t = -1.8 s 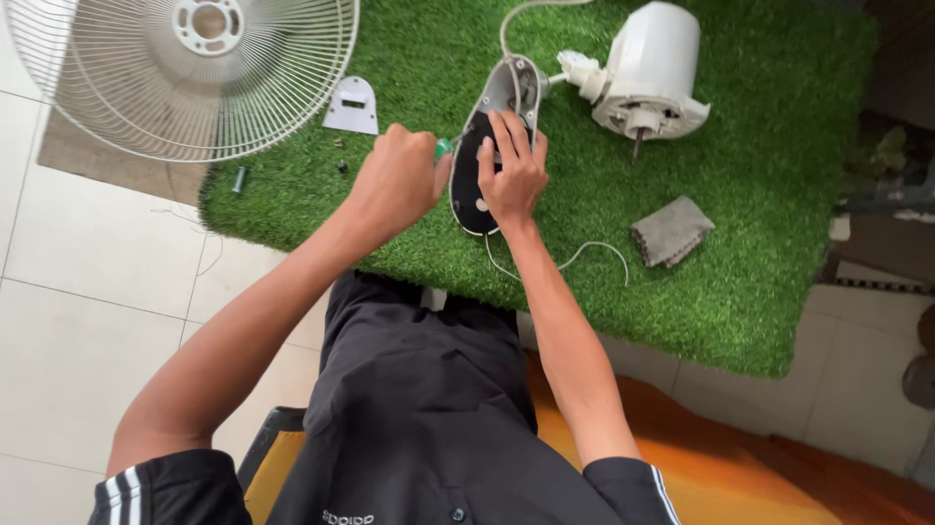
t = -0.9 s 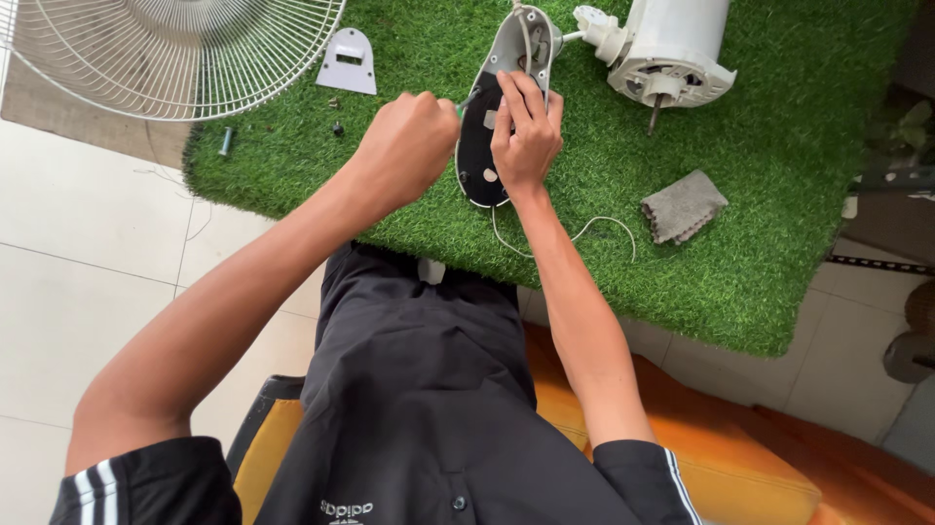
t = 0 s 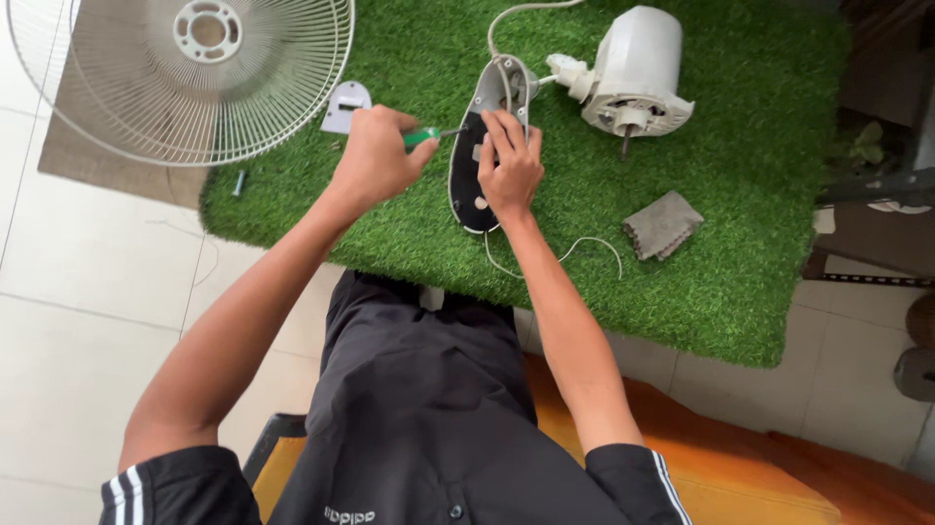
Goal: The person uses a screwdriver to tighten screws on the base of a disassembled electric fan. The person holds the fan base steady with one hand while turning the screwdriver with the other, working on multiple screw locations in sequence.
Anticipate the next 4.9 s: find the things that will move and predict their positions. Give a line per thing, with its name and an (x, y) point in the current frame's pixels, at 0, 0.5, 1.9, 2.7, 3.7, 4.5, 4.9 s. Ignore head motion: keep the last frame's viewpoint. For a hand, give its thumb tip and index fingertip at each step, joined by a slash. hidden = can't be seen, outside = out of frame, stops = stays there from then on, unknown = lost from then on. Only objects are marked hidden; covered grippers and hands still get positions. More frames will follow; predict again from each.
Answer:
green-handled screwdriver: (431, 134) (433, 143) (467, 190) (417, 210) (506, 218) (523, 235) (521, 241)
small black-capped screw: (337, 173) (337, 173) (337, 173) (337, 173) hidden (351, 173) (458, 168)
left hand: (431, 144)/(418, 136) (430, 161)/(411, 157) (451, 234)/(445, 195) (418, 243)/(409, 214) (348, 174)/(345, 161) (352, 178)/(348, 167) (450, 174)/(454, 160)
right hand: (489, 139)/(484, 114) (489, 136)/(483, 112) (461, 189)/(462, 165) (422, 208)/(405, 199) (496, 207)/(489, 194) (512, 223)/(511, 211) (513, 236)/(516, 205)

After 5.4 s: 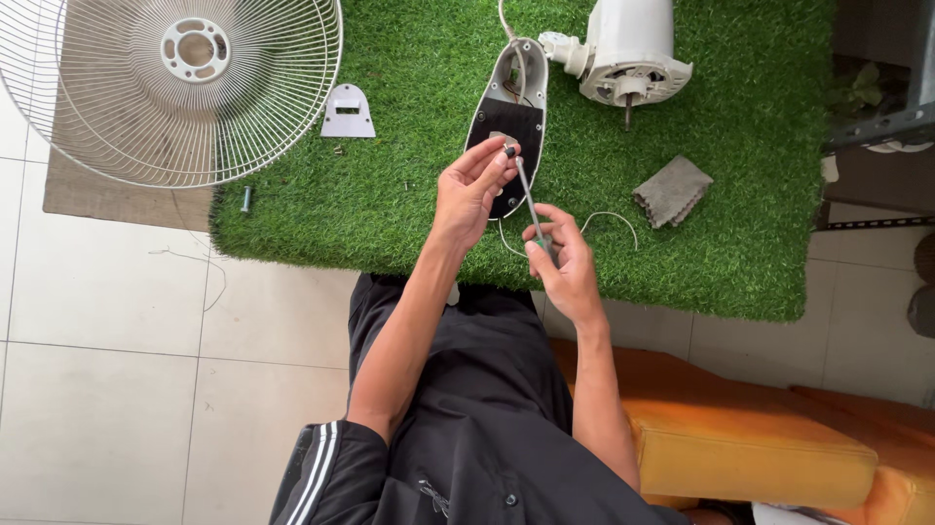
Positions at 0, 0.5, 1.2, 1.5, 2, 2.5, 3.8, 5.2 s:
green-handled screwdriver: (538, 227) (538, 230) (538, 228) (536, 229) (530, 234) (527, 230) (532, 231) (572, 213)
small black-capped screw: (510, 152) (511, 156) (508, 168) (509, 168) (503, 166) (491, 168) (496, 166) (560, 148)
left hand: (500, 159)/(504, 138) (502, 167)/(506, 145) (500, 175)/(506, 163) (499, 174)/(507, 163) (493, 173)/(500, 162) (479, 165)/(488, 158) (477, 162)/(484, 147) (529, 125)/(515, 104)
right hand: (529, 246)/(535, 208) (528, 249)/(533, 209) (533, 252)/(535, 212) (528, 254)/(533, 213) (525, 262)/(527, 215) (526, 252)/(529, 215) (527, 252)/(533, 216) (569, 232)/(577, 199)

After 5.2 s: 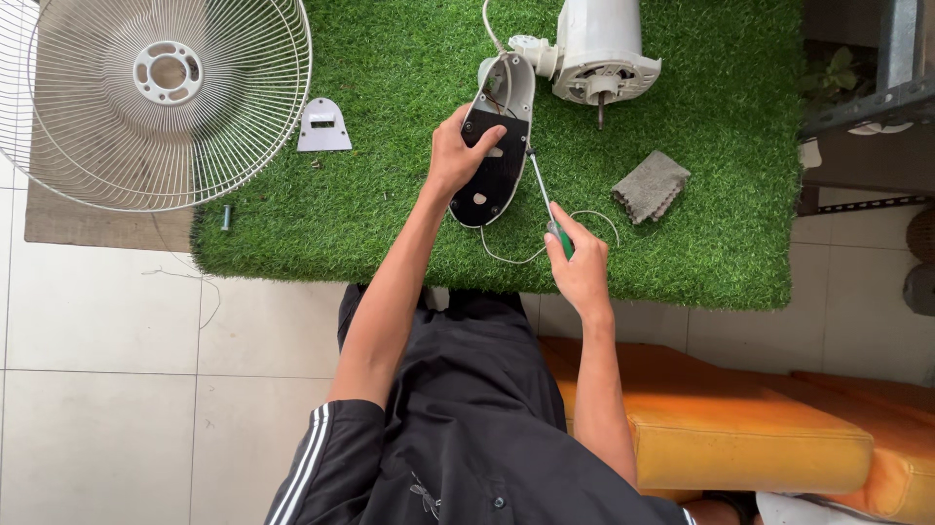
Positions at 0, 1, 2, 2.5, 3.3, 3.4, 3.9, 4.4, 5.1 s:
green-handled screwdriver: (551, 216) (557, 191) (571, 179) (566, 178) (558, 179) (559, 180) (561, 179) (565, 177) (558, 175)
left hand: (503, 130)/(488, 109) (505, 133)/(489, 112) (512, 135)/(488, 120) (513, 135)/(488, 124) (514, 119)/(495, 134) (510, 117)/(495, 135) (513, 118)/(501, 131) stops
right hand: (549, 235)/(555, 202) (568, 212)/(558, 186) (582, 215)/(577, 164) (576, 197)/(588, 183) (572, 204)/(596, 181) (573, 206)/(595, 186) (568, 197)/(598, 182) (578, 190)/(598, 190) (568, 187)/(592, 180)

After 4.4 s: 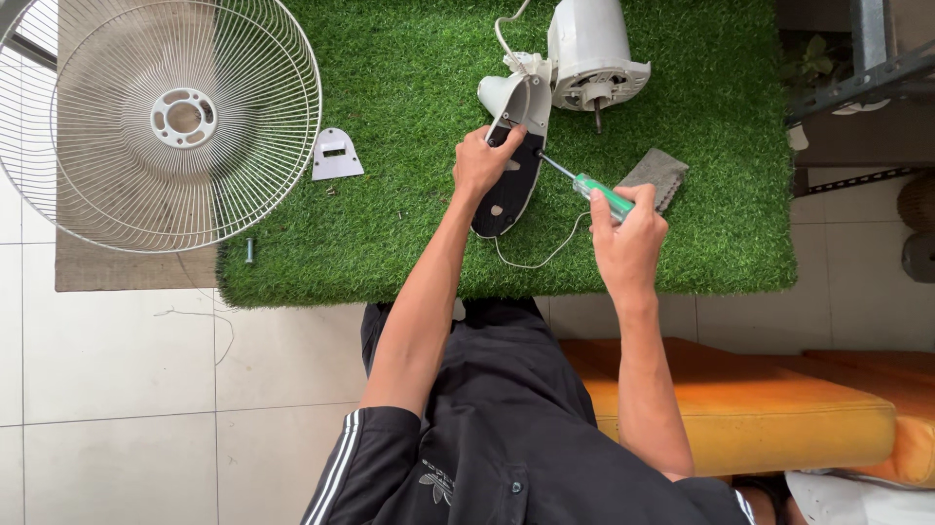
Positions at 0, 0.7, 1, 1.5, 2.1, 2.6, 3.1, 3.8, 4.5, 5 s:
right hand: (594, 193)/(613, 191) (585, 191)/(608, 182) (581, 197)/(602, 177) (582, 182)/(609, 178) (573, 183)/(595, 177) (570, 196)/(586, 179) (576, 181)/(605, 167) (576, 179)/(602, 172) (585, 181)/(613, 173) (588, 180)/(610, 178)

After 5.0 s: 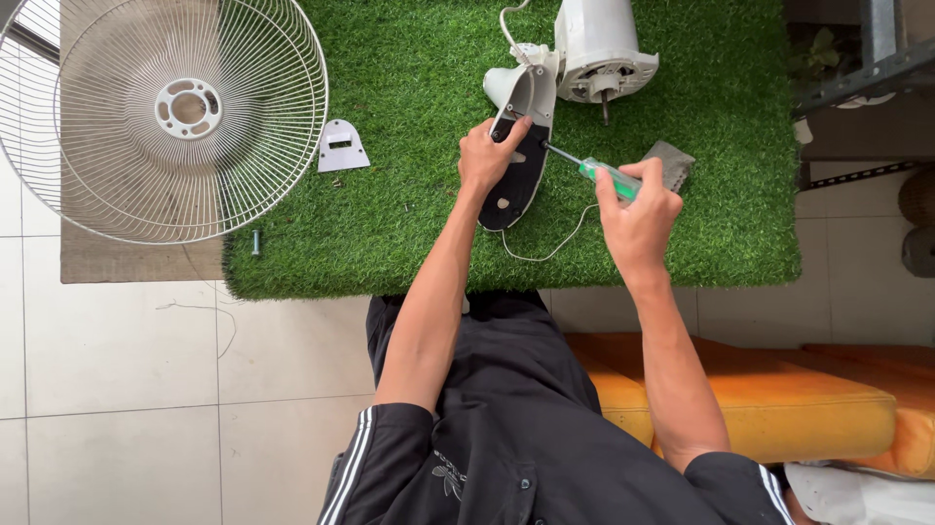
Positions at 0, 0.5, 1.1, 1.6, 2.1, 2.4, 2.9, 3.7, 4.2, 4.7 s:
right hand: (598, 170)/(620, 169) (601, 189)/(613, 178) (598, 196)/(619, 171) (597, 176)/(625, 167) (596, 183)/(615, 170) (599, 182)/(627, 166) (594, 185)/(620, 173) (588, 188)/(608, 177) (597, 187)/(625, 161) (604, 175)/(622, 180)

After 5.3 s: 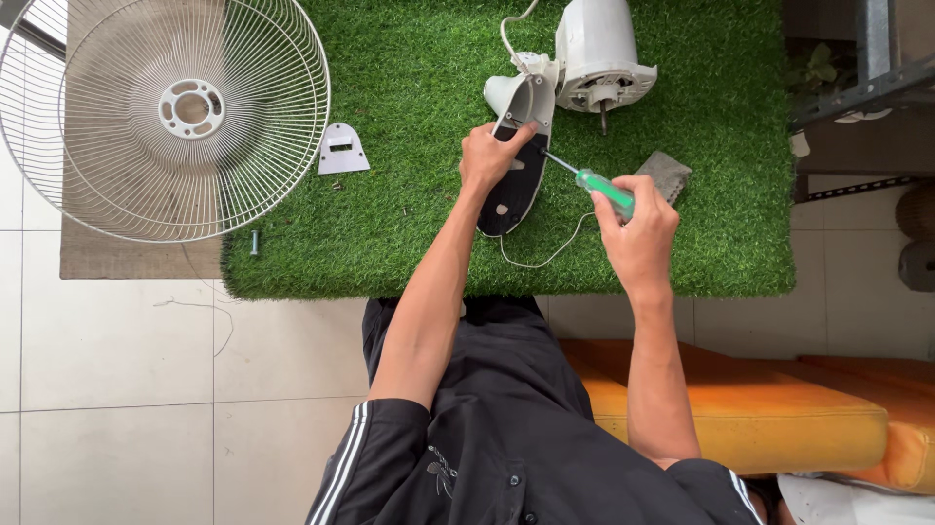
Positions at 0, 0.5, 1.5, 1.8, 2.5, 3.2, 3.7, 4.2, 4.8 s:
right hand: (598, 192)/(616, 183) (595, 203)/(615, 181) (581, 198)/(594, 180) (586, 189)/(603, 180) (589, 204)/(608, 181) (587, 185)/(608, 183) (589, 196)/(601, 180) (581, 181)/(603, 176) (577, 195)/(593, 181)

